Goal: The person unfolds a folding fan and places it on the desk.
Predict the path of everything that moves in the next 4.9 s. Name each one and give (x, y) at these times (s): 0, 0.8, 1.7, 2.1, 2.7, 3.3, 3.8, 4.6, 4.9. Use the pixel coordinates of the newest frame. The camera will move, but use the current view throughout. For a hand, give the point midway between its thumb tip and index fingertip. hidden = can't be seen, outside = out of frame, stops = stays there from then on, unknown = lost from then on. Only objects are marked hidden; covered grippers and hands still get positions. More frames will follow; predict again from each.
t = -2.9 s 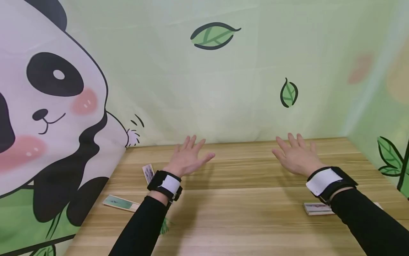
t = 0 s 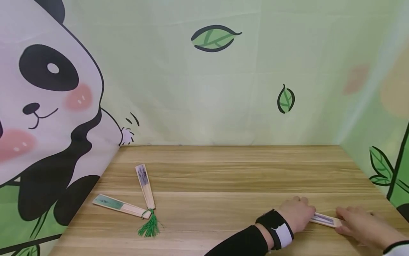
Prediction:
white folding fan with red blossoms: (331, 222) (286, 183) (228, 155) (224, 156) (219, 165) (218, 163) (219, 160) (218, 154) (221, 153)
left hand: (297, 210) (258, 164) (220, 146) (220, 151) (217, 162) (216, 161) (214, 160) (211, 158) (211, 158)

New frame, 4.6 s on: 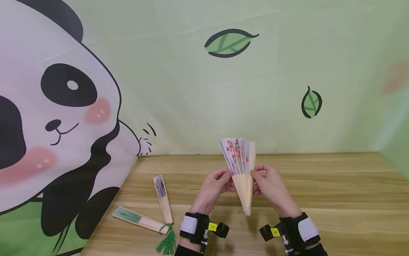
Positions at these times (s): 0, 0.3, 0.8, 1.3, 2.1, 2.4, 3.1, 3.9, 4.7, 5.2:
white folding fan with red blossoms: (242, 172) (244, 171) (243, 166) (244, 163) (244, 160) (243, 160) (246, 155) (247, 154) (248, 150) (248, 149)
left hand: (230, 169) (230, 169) (227, 166) (224, 165) (222, 163) (221, 162) (220, 162) stops
right hand: (246, 167) (248, 166) (252, 164) (254, 162) (257, 160) (257, 160) (262, 158) (265, 156) (268, 156) (270, 155)

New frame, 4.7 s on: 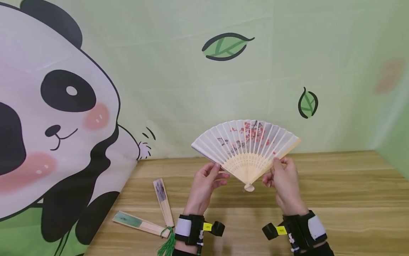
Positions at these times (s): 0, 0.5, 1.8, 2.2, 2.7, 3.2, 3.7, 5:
white folding fan with red blossoms: (247, 151) (247, 149) (250, 147) (250, 147) (250, 145) (250, 143) (251, 141) (261, 142)
right hand: (267, 156) (269, 155) (272, 155) (274, 155) (275, 158) (276, 157) (276, 157) (286, 165)

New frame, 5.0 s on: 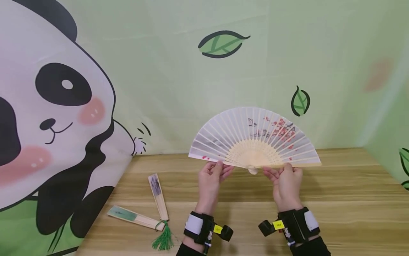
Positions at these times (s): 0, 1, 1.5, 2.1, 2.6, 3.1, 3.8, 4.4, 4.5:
white folding fan with red blossoms: (254, 138) (321, 169) (332, 174) stops
left hand: (220, 158) (286, 176) (296, 179) (293, 183) (283, 177) (233, 167) (171, 180) (159, 186) (156, 187)
right hand: (277, 161) (343, 184) (353, 186) (352, 186) (346, 168) (254, 158) (176, 180) (162, 198) (161, 201)

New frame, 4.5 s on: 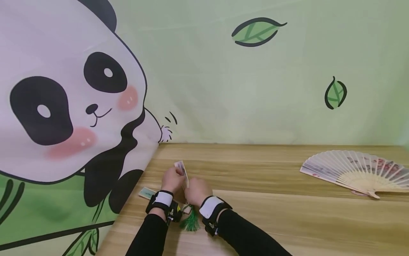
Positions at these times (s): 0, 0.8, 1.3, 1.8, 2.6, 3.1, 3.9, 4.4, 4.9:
folding fan with pink and blue floral print: (185, 181) (185, 184) (197, 168) (226, 156) (264, 146) (269, 151) (267, 147) stops
left hand: (182, 173) (183, 184) (196, 166) (223, 156) (258, 149) (262, 154) (259, 153) stops
right hand: (187, 186) (188, 190) (194, 174) (219, 162) (253, 153) (263, 153) stops

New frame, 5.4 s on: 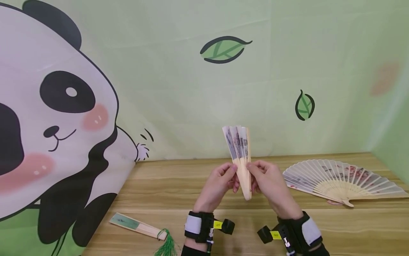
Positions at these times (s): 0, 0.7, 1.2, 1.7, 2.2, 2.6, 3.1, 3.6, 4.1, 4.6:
folding fan with pink and blue floral print: (241, 161) (241, 157) (242, 156) (242, 156) (243, 154) (245, 155) (246, 151) (247, 150) (246, 147) (247, 146)
left hand: (234, 166) (232, 164) (231, 163) (231, 164) (229, 163) (230, 164) (229, 161) (230, 161) (227, 160) (226, 159)
right hand: (240, 164) (244, 158) (243, 159) (246, 159) (249, 158) (250, 158) (253, 156) (255, 156) (257, 156) (259, 156)

